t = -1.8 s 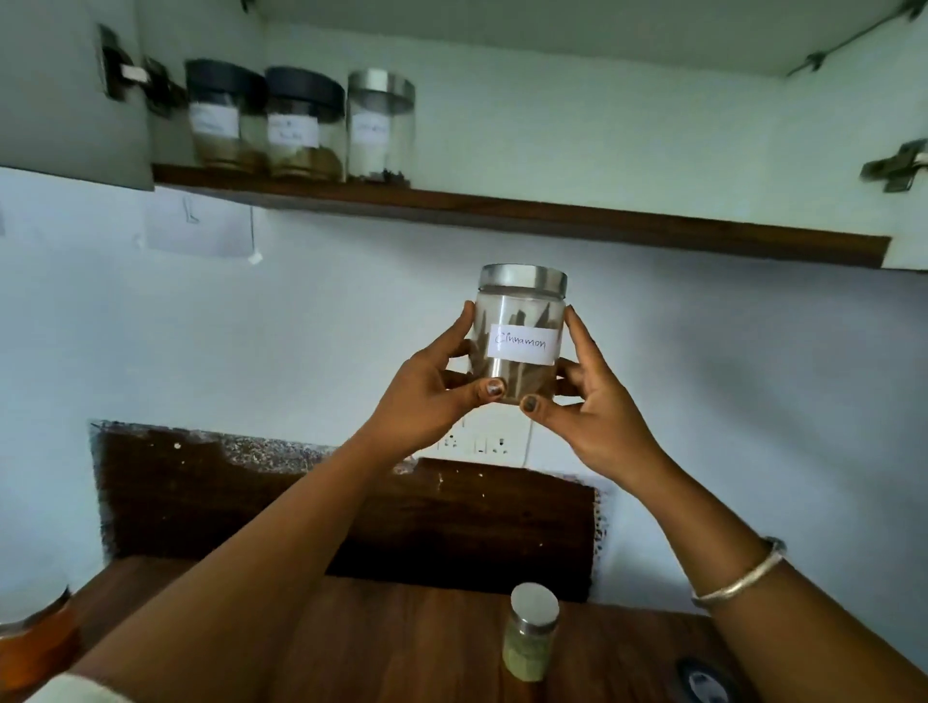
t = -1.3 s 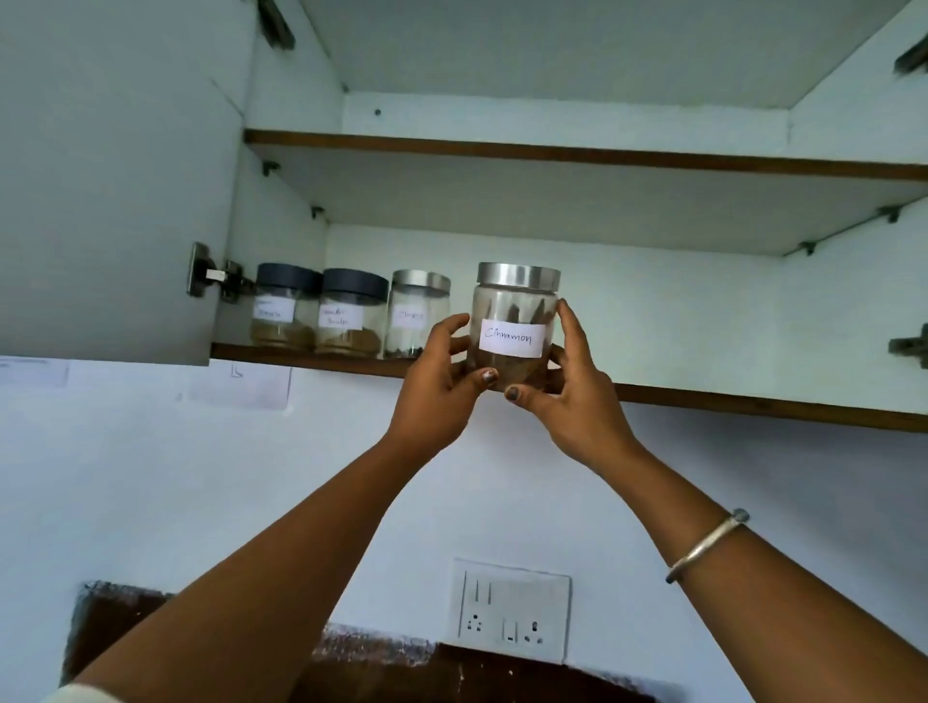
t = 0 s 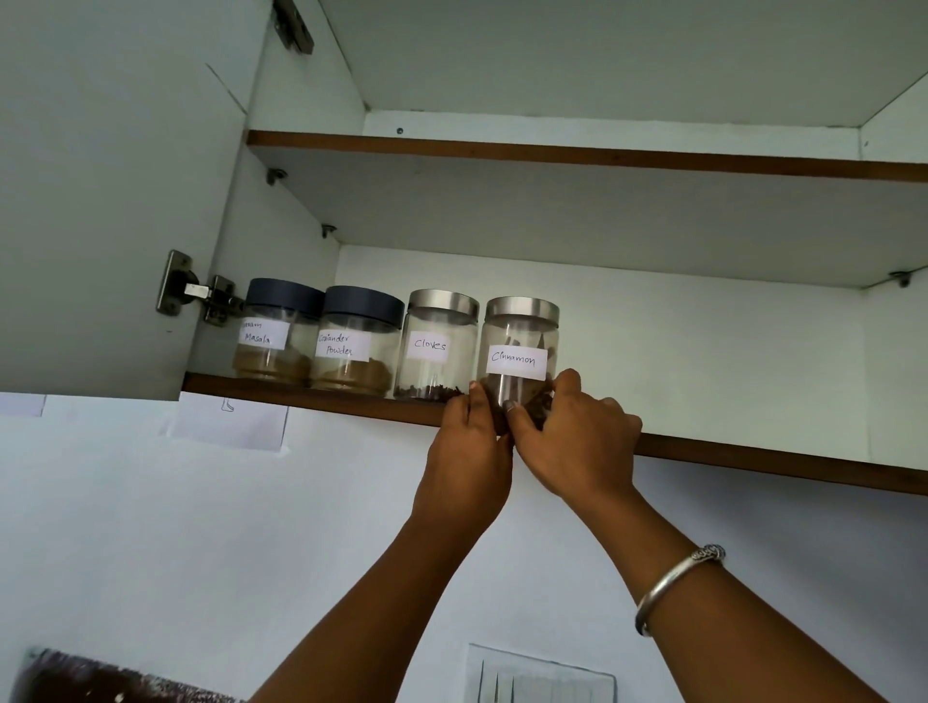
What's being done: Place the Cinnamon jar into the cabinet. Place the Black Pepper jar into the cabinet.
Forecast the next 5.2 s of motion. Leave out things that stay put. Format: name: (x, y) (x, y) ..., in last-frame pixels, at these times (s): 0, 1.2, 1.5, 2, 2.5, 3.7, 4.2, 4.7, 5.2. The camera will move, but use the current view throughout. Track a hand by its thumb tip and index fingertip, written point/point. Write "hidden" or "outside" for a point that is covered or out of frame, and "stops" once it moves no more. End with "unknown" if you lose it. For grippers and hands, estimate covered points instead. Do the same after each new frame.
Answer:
black pepper jar with dark lid: outside outside outside outside outside outside outside outside (694, 409)
left hand: (506, 422)/(475, 364) outside outside outside outside outside outside outside (631, 458)/(608, 379)
right hand: (511, 396)/(553, 387) outside outside outside outside outside outside outside (672, 476)/(741, 382)

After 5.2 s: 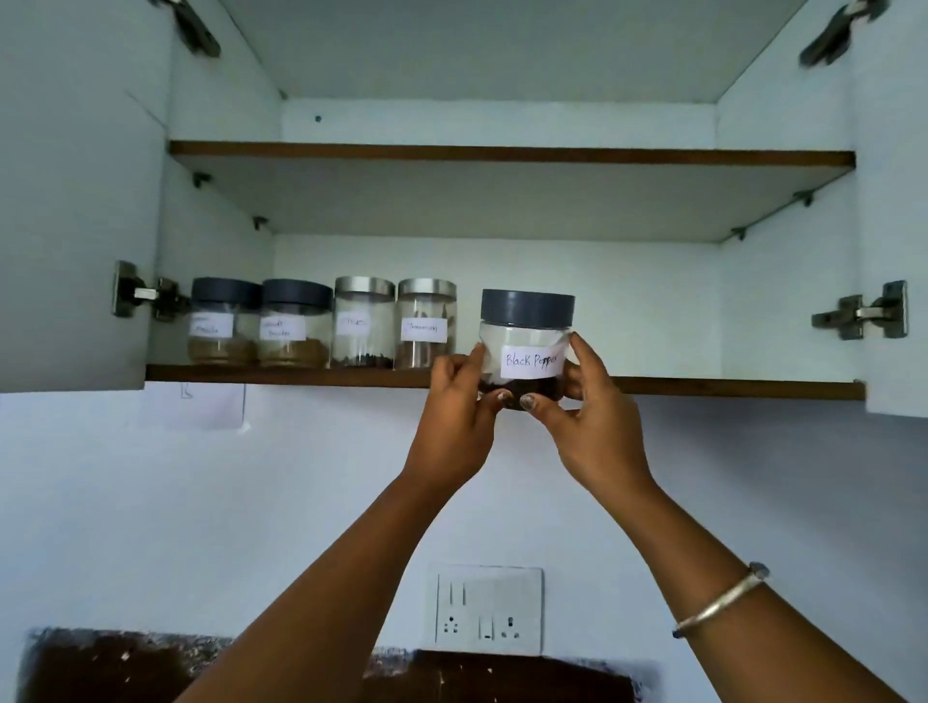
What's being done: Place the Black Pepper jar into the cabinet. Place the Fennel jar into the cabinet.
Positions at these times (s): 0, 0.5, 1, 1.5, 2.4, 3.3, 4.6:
black pepper jar with dark lid: (523, 349) (507, 326) (495, 328) (486, 330) stops
left hand: (497, 388)/(481, 335) (483, 359)/(473, 332) (478, 366)/(470, 343) (483, 390)/(469, 338) outside outside outside
right hand: (522, 396)/(567, 328) (505, 357)/(540, 307) (492, 362)/(524, 338) (480, 403)/(517, 339) outside outside outside

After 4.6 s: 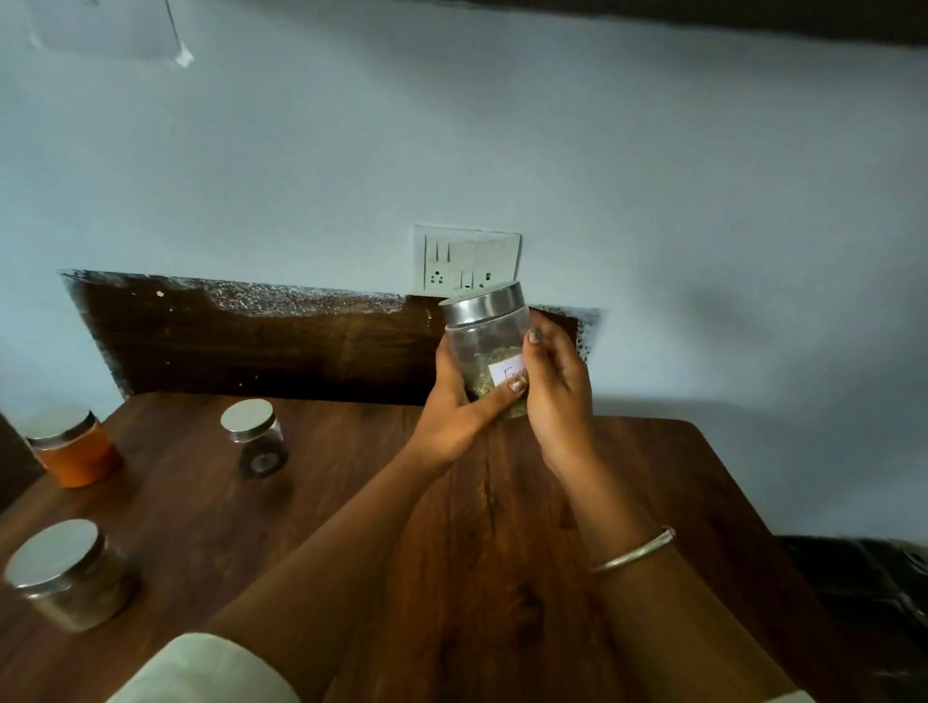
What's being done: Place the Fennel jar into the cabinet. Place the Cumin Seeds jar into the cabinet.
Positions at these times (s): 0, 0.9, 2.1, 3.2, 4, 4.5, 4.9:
fennel jar with silver lid: (492, 352) (511, 289) outside outside outside stops
cinnamon jar with silver lid: (72, 575) (72, 575) (72, 575) (72, 575) (72, 575) (72, 575) (51, 566)
left hand: (516, 385)/(479, 328) (512, 365)/(464, 265) outside outside (331, 269)/(312, 182) (121, 494)/(104, 428) (98, 568)/(78, 501)
right hand: (526, 334)/(519, 315) (516, 354)/(546, 267) outside outside (304, 245)/(320, 174) (97, 489)/(117, 431) (53, 554)/(71, 508)

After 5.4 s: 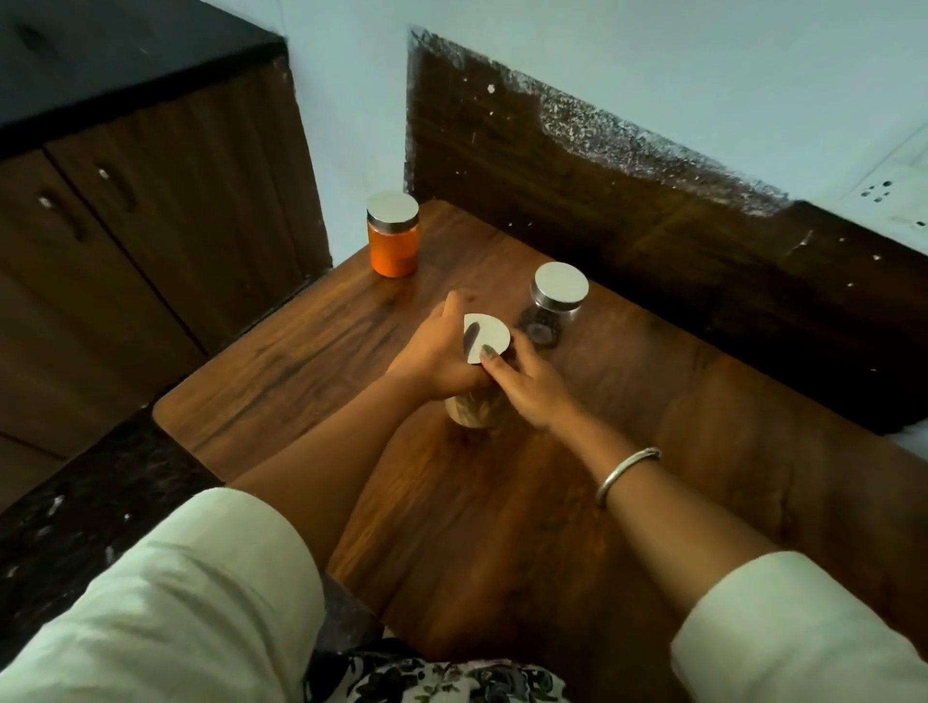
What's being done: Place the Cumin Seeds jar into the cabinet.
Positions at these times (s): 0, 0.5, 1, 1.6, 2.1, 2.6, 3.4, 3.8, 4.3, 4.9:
cinnamon jar with silver lid: (477, 371) (691, 418) outside outside outside outside hidden hidden hidden hidden
left hand: (498, 363)/(477, 298) (708, 384)/(667, 311) (879, 499)/(835, 349) outside outside outside unknown
right hand: (478, 346)/(485, 320) (710, 374)/(686, 364) outside outside outside outside unknown

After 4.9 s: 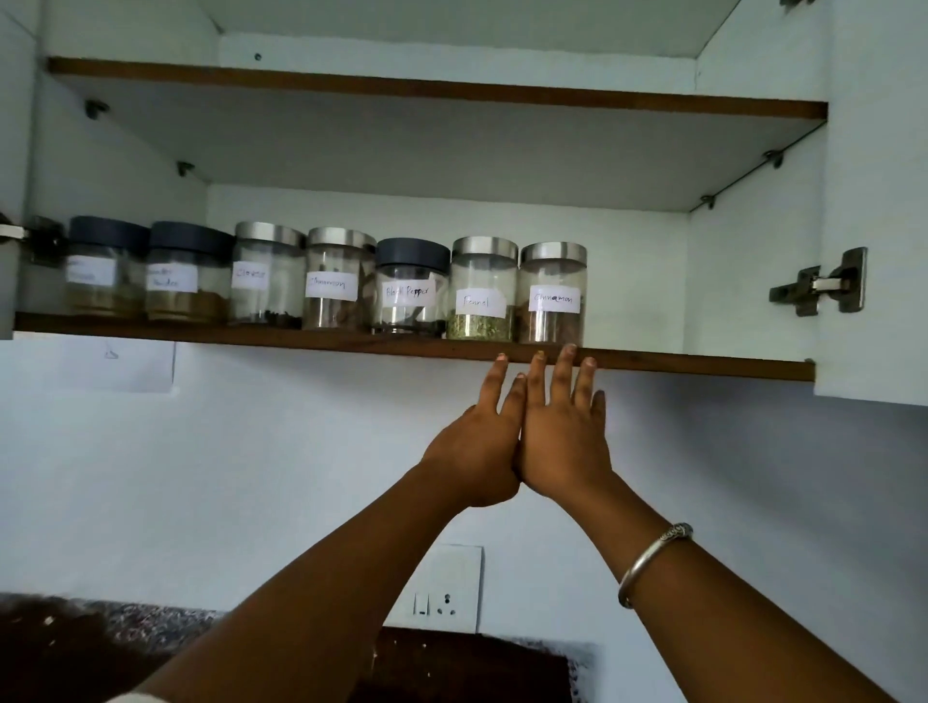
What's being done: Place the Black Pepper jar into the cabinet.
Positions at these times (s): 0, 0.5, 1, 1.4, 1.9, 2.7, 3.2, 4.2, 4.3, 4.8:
left hand: (520, 467)/(527, 365) (219, 665)/(235, 555) outside outside outside outside outside outside outside outside/(332, 686)
right hand: (497, 438)/(538, 345) (208, 654)/(237, 563) outside outside outside outside outside outside outside outside

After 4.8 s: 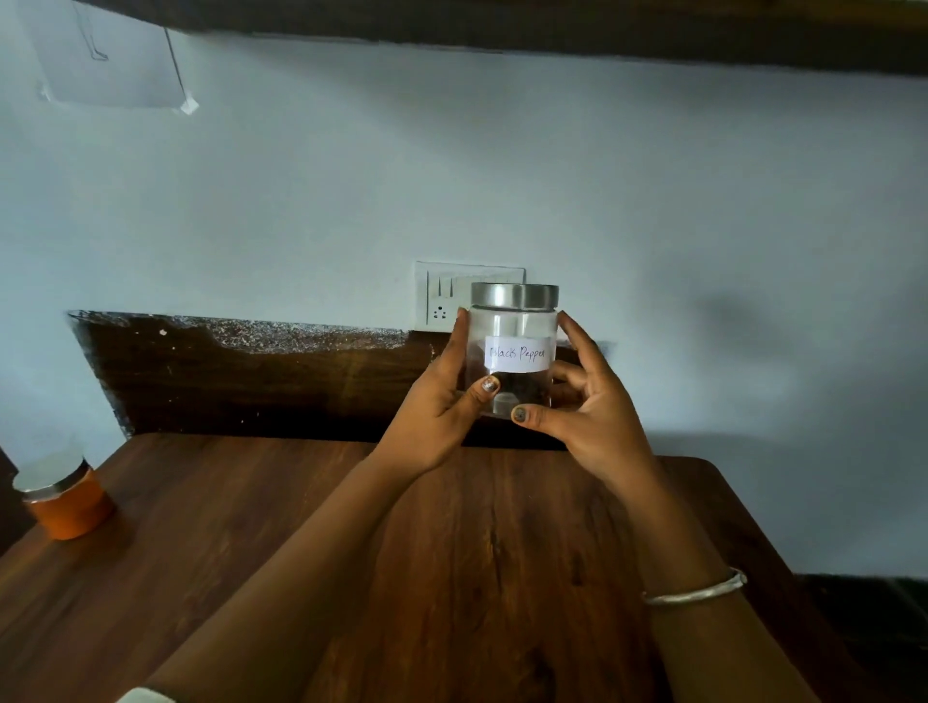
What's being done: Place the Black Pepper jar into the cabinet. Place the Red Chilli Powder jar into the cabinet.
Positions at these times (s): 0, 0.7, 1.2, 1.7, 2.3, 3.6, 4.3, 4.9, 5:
black pepper jar with silver lid: (512, 351) outside outside outside outside hidden hidden hidden hidden
left hand: (496, 377)/(463, 303) (743, 102)/outside outside (765, 14)/outside (722, 58)/outside (236, 319)/(211, 238) (49, 529)/(31, 468) (75, 517)/(22, 460) (78, 512)/(21, 459)
right hand: (508, 414)/(555, 316) (732, 88)/outside outside outside outside (202, 304)/(221, 244) (24, 522)/(52, 466) (56, 503)/(77, 441) (58, 498)/(81, 436)

